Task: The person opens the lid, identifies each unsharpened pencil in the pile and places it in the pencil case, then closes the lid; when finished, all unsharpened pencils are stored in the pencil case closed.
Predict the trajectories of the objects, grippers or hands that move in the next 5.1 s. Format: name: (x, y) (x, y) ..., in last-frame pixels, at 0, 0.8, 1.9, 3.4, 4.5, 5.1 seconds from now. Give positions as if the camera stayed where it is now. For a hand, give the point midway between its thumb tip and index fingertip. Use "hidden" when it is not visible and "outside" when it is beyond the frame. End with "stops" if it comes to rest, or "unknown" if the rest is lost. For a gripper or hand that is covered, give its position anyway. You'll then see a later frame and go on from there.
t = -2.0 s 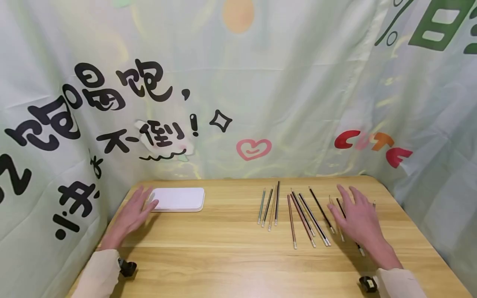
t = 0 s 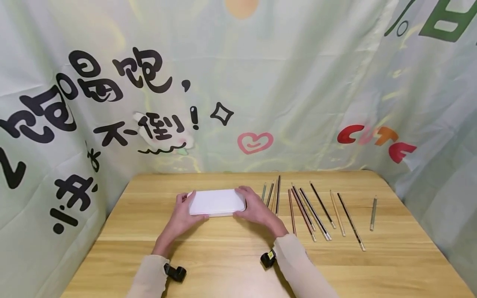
right hand: (238, 202) (243, 205) (243, 206) (249, 179) (254, 179) (287, 185)

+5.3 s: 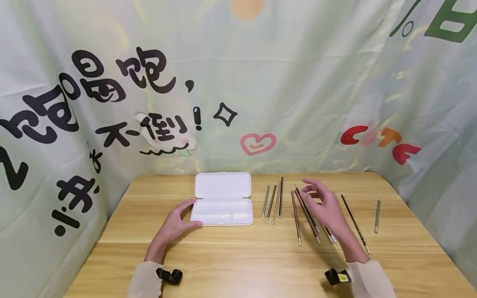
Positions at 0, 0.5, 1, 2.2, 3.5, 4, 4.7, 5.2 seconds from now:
black unsharpened pencil: (356, 223) (356, 223) (355, 223) (320, 198) (239, 194) (223, 205) (223, 211) (224, 210)
right hand: (309, 188) (350, 195) (356, 212) (324, 199) (243, 195) (225, 205) (223, 207) (249, 201)

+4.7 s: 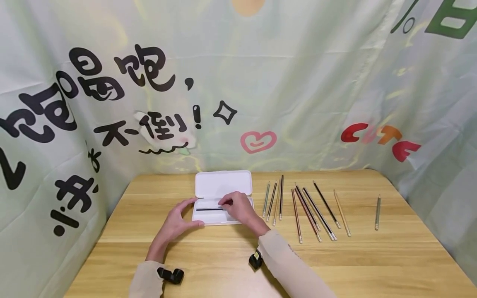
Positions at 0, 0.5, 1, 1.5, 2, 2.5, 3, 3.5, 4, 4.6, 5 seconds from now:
dark blue unsharpened pencil: (320, 214) (320, 214) (320, 214) (320, 214) (320, 214) (321, 213) (321, 200) (314, 199) (290, 199) (260, 193) (242, 192)
right hand: (224, 206) (249, 200) (287, 196) (320, 194) (322, 208) (322, 210) (324, 200) (316, 198) (296, 201) (269, 196) (251, 195)

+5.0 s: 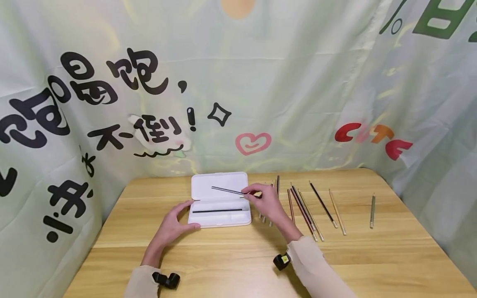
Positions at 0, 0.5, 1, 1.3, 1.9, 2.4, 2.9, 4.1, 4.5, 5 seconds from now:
dark blue unsharpened pencil: (237, 193) (221, 197) (219, 204) (220, 208) stops
red unsharpened pencil: (303, 215) (303, 215) (303, 215) (303, 215) (303, 215) (303, 214) (303, 214) (299, 207) (281, 205) (257, 204)
right hand: (247, 196) (229, 199) (224, 205) (225, 205) (239, 202) (278, 200) (300, 207) (304, 210) (292, 209) (269, 207)

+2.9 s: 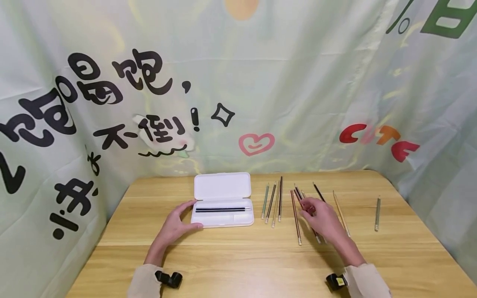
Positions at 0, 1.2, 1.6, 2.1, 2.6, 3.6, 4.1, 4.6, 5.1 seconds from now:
red unsharpened pencil: (306, 215) (302, 208) (284, 206) (260, 205) (234, 198) (223, 205) stops
right hand: (304, 208) (307, 212) (295, 210) (272, 208) (248, 200) (233, 202) (243, 201) (271, 204) (292, 210)

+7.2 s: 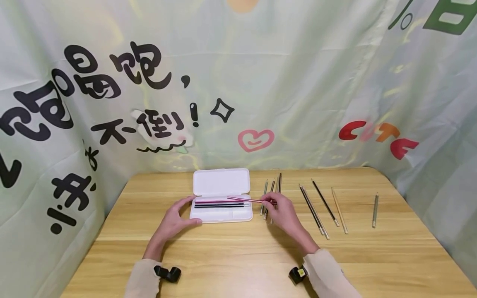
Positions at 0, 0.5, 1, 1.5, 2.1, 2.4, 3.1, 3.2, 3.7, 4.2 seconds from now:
red unsharpened pencil: (253, 200) (233, 193) (223, 198) stops
dark striped unsharpened pencil: (279, 195) (279, 195) (279, 195) (279, 195) (279, 195) (279, 195) (281, 195) (283, 195) (288, 196) (290, 197)
right hand: (266, 204) (248, 196) (234, 197) (234, 197) (251, 196) (266, 195) (286, 200) (288, 200) (295, 201) (297, 204)

